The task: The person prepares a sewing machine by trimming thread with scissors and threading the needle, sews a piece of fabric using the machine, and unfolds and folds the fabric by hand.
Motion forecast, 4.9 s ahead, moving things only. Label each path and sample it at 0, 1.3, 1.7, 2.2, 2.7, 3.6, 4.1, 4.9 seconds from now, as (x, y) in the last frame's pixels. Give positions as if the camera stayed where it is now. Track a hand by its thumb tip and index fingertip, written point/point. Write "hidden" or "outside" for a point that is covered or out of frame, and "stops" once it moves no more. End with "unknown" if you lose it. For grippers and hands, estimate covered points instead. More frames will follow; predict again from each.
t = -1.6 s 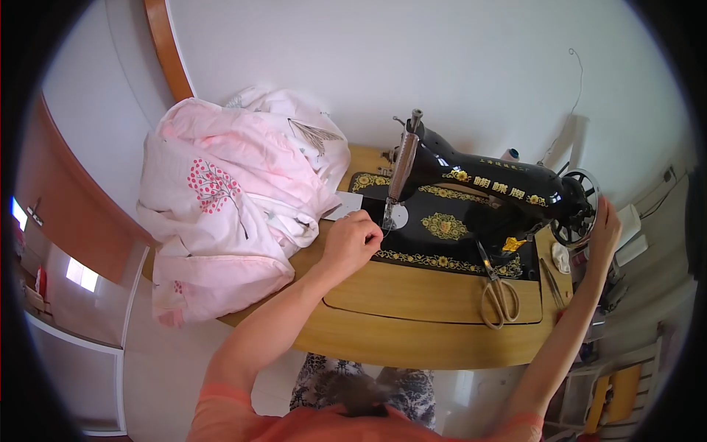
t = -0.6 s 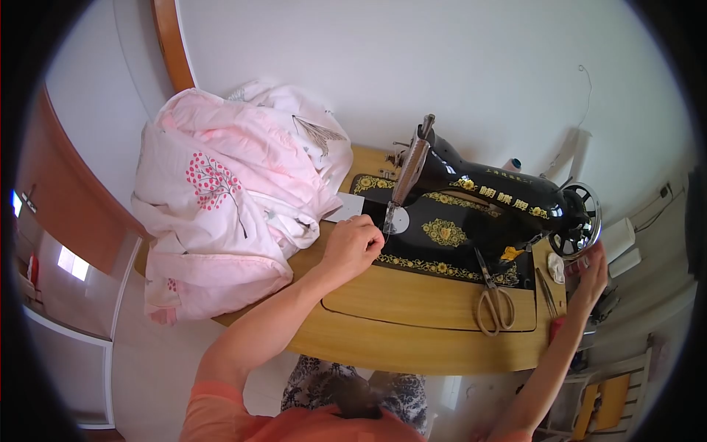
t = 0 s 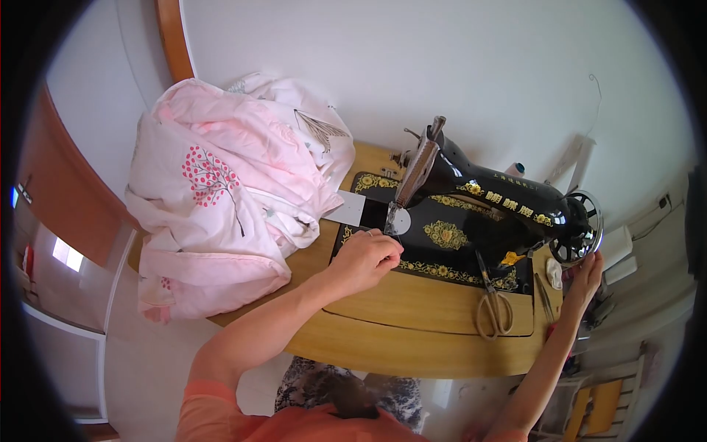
thin sewing thread: (398, 241) (397, 237) (393, 232) (391, 229) (398, 229) (400, 225) (396, 232) (396, 231)
left hand: (395, 263)/(390, 261) (398, 270)/(396, 267) (376, 228)/(378, 223) (376, 232)/(382, 229) (371, 236)/(393, 220) (369, 235)/(399, 216) (371, 240)/(392, 225) (370, 241)/(396, 225)
right hand: (591, 254)/(589, 245) (393, 230)/(402, 232) (396, 232)/(400, 231) (401, 227)/(399, 225) (405, 229)/(402, 226) (400, 225)/(404, 227) (404, 231)/(407, 232) (406, 234)/(409, 235)

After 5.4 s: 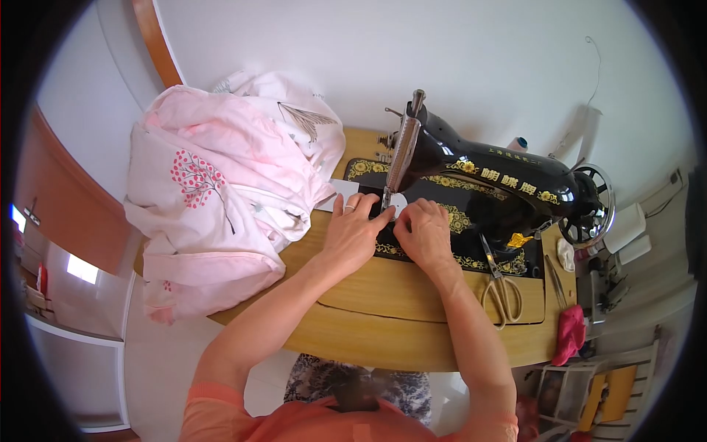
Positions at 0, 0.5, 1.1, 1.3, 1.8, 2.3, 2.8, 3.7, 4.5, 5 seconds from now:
thin sewing thread: (398, 213) (415, 206) (440, 219) (454, 217) (423, 214) (423, 214) (544, 121) (556, 118) (513, 122) (511, 121)
right hand: (404, 218)/(407, 219) (442, 206)/(444, 208) (517, 268)/(520, 262) (578, 254)/(580, 250) (602, 218)/(598, 206) (628, 192)/(623, 187) (586, 115)/(573, 118) (583, 118)/(578, 122) (603, 122)/(598, 124) (600, 121)/(596, 121)

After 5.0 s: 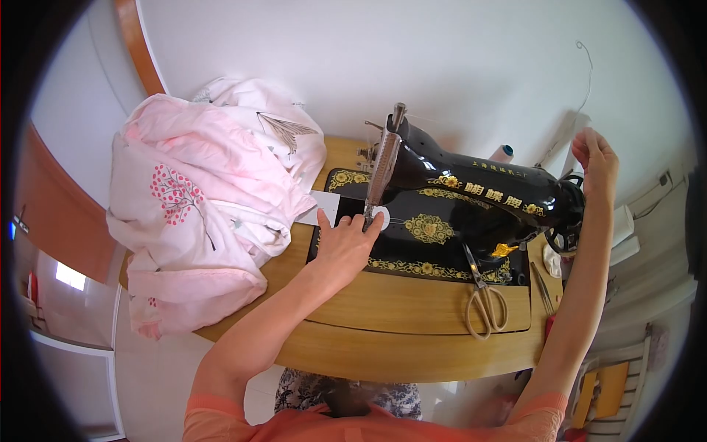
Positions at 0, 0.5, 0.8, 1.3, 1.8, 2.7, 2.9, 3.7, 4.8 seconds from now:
thin sewing thread: (497, 129) (400, 221) stops
right hand: (589, 129)/(585, 128) (615, 193)/(615, 191) (597, 231)/(583, 236) (575, 255)/(566, 244) (571, 255)/(564, 241) (569, 257)/(566, 241) (569, 257)/(568, 241) (575, 258)/(570, 242) (573, 255)/(564, 244)

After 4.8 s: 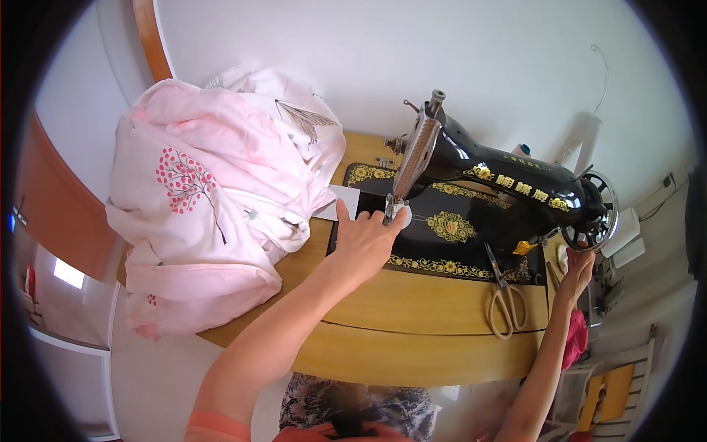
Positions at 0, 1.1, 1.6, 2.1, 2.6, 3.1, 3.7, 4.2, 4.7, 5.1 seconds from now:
thin sewing thread: (420, 218) (420, 218) (407, 209) stops
left hand: (377, 238)/(401, 210) (356, 212)/(367, 206) (367, 221)/(379, 207) (370, 223)/(380, 208) (366, 227)/(389, 214) (369, 218)/(389, 206) (372, 223)/(395, 211) (365, 220)/(391, 207) (370, 226)/(393, 211) (372, 229)/(394, 210)
right hand: (589, 253)/(579, 243) (556, 254)/(551, 242) (415, 223)/(414, 208) (415, 223)/(414, 210) (414, 221)/(412, 209) (412, 212)/(415, 203) (408, 207)/(412, 207) stops

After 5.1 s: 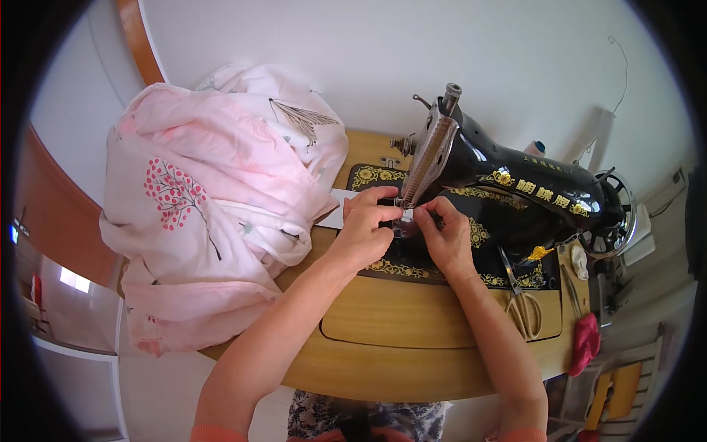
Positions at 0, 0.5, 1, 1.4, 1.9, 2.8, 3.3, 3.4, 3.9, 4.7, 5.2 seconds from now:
thin sewing thread: (413, 210) (410, 210) (420, 215) (417, 224) (426, 223) (430, 234) stops
left hand: (379, 237)/(402, 216) (380, 236)/(403, 217) (371, 228)/(394, 209) (372, 227)/(389, 205) (409, 248)/(413, 219) (424, 257)/(414, 220) stops
right hand: (418, 211)/(421, 211) (416, 208)/(418, 214) (438, 226)/(437, 209) (425, 231)/(429, 221) (436, 228)/(438, 225) (634, 218)/(638, 207) (631, 228)/(633, 214) (630, 232)/(633, 218) (621, 245)/(629, 230) (632, 229)/(634, 213) (636, 206)/(635, 193)

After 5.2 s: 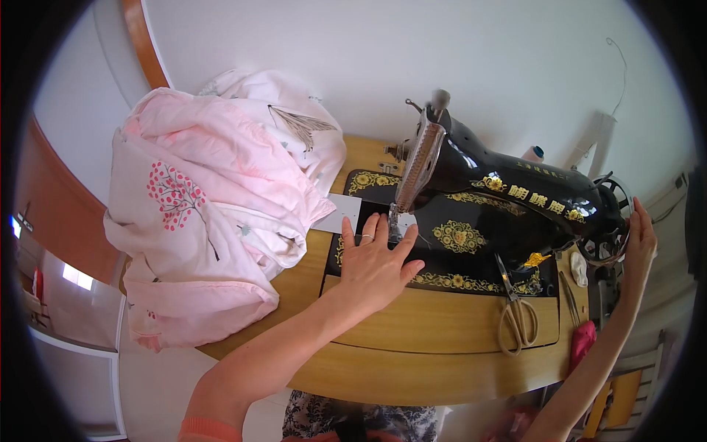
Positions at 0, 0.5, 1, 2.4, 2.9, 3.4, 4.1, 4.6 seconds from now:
thin sewing thread: (425, 239) (425, 239) (425, 239) (425, 239) (425, 239) (412, 237) (392, 235) (391, 228)
metal tweezers: (570, 299) (570, 299) (570, 299) (570, 299) (570, 299) (566, 286) (398, 255) (394, 237)
left hand: (419, 263)/(411, 226) (418, 263)/(411, 227) (419, 263)/(411, 227) (417, 263)/(412, 228) (415, 263)/(412, 228) (406, 258)/(401, 243) (386, 238)/(381, 234) (386, 232)/(388, 223)
right hand: (636, 211)/(635, 199) (629, 241)/(634, 225) (627, 245)/(633, 228) (632, 242)/(642, 229) (515, 327)/(522, 322) (568, 296)/(574, 289) (398, 269)/(410, 268) (388, 244)/(401, 246)

